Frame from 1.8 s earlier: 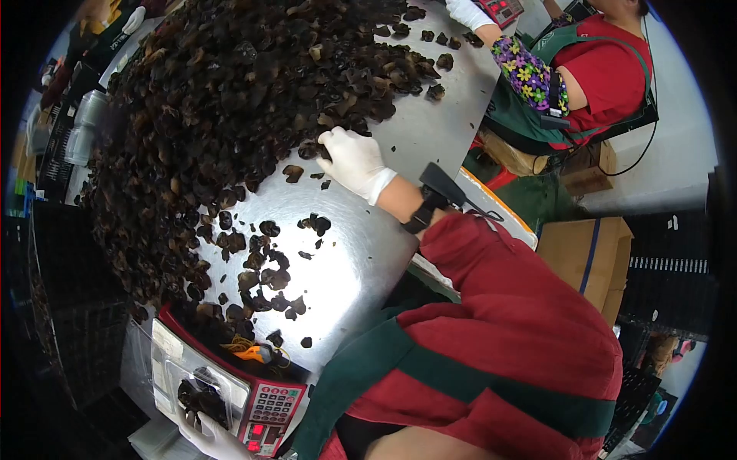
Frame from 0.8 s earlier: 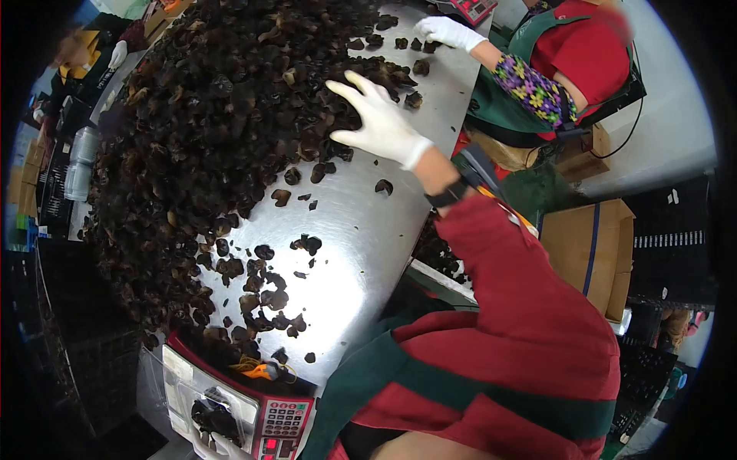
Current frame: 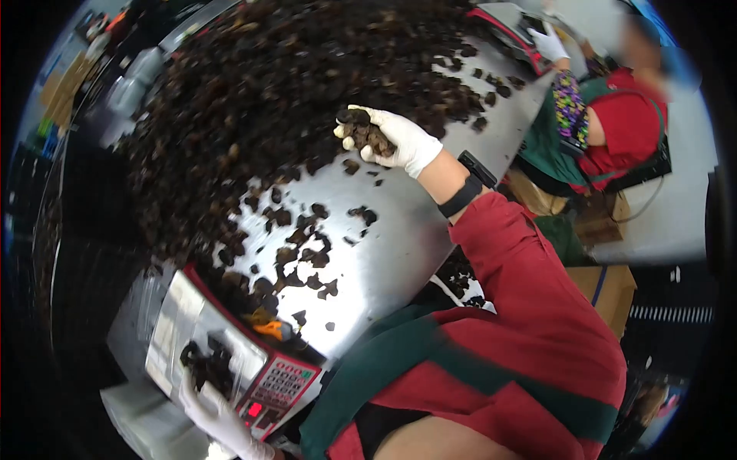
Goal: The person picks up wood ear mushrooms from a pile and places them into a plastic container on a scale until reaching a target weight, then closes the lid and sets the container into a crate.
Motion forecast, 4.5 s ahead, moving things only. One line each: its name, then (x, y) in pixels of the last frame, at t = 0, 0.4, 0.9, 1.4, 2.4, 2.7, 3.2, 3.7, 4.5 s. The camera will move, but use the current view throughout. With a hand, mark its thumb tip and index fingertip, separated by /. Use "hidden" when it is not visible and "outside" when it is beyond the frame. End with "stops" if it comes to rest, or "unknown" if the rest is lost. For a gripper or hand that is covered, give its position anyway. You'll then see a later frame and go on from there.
brown wood ear mushroom clump: (366, 133) (226, 245) (419, 229) hidden hidden hidden hidden hidden hidden
left hand: (205, 385)/(187, 371) (209, 390)/(187, 374) (206, 388)/(186, 372) (200, 388)/(183, 375) (201, 386)/(187, 373) (211, 389)/(191, 371) (213, 389)/(193, 372) (214, 389)/(193, 372) (208, 400)/(193, 388)
right hand: (354, 107)/(340, 116) (207, 214)/(199, 245) (391, 217)/(389, 232) (345, 91)/(343, 38) (274, 142)/(269, 108) (269, 178)/(251, 154) (328, 197)/(304, 151) (292, 211)/(273, 197) (210, 208)/(198, 222)

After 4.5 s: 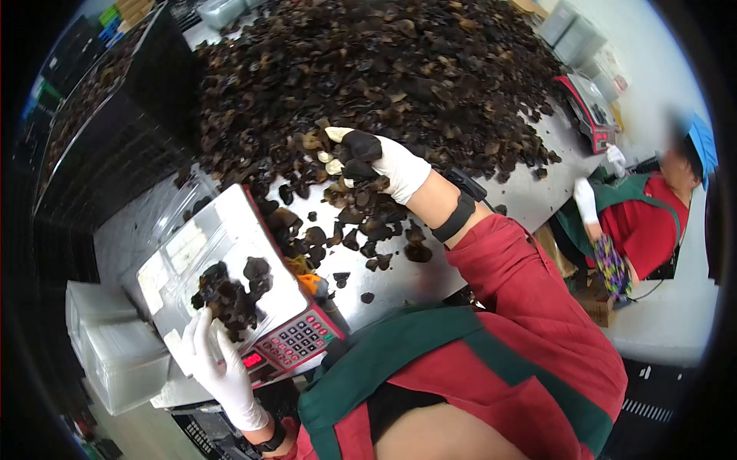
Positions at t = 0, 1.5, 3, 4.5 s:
handful of dark wood ear mushrooms: (360, 155) (213, 305) hidden hidden
left hand: (214, 334)/(204, 314) (200, 339)/(190, 337) (235, 306)/(223, 283) (230, 312)/(220, 288)
right hand: (334, 130)/(309, 138) (214, 293)/(202, 284) (402, 166)/(405, 133) (460, 206)/(463, 162)

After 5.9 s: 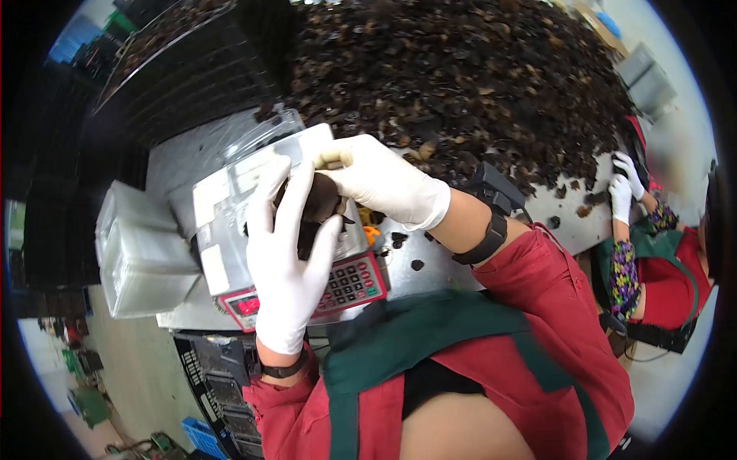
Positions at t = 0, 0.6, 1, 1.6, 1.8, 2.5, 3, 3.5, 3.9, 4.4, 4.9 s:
dark wood ear mushroom cluster: (319, 198) (300, 217) (276, 219) (311, 222) (315, 222) (399, 246) (286, 237) (298, 223) stops
left hand: (325, 223)/(305, 166) (291, 234)/(276, 211) (260, 234)/(247, 225) (292, 239)/(287, 231) (302, 238)/(291, 222) (371, 278)/(359, 259) (268, 274)/(267, 258) (258, 247)/(255, 216) (280, 235)/(276, 219) (280, 243)/(274, 209) (299, 240)/(284, 211)
right hand: (312, 182)/(296, 181) (271, 195)/(269, 200) (270, 220)/(256, 196) (306, 238)/(289, 220) (310, 232)/(295, 214) (378, 270)/(356, 249) (291, 251)/(270, 231) (314, 204)/(290, 183) (334, 236)/(318, 216) (510, 262)/(505, 271) (460, 185)/(455, 174)

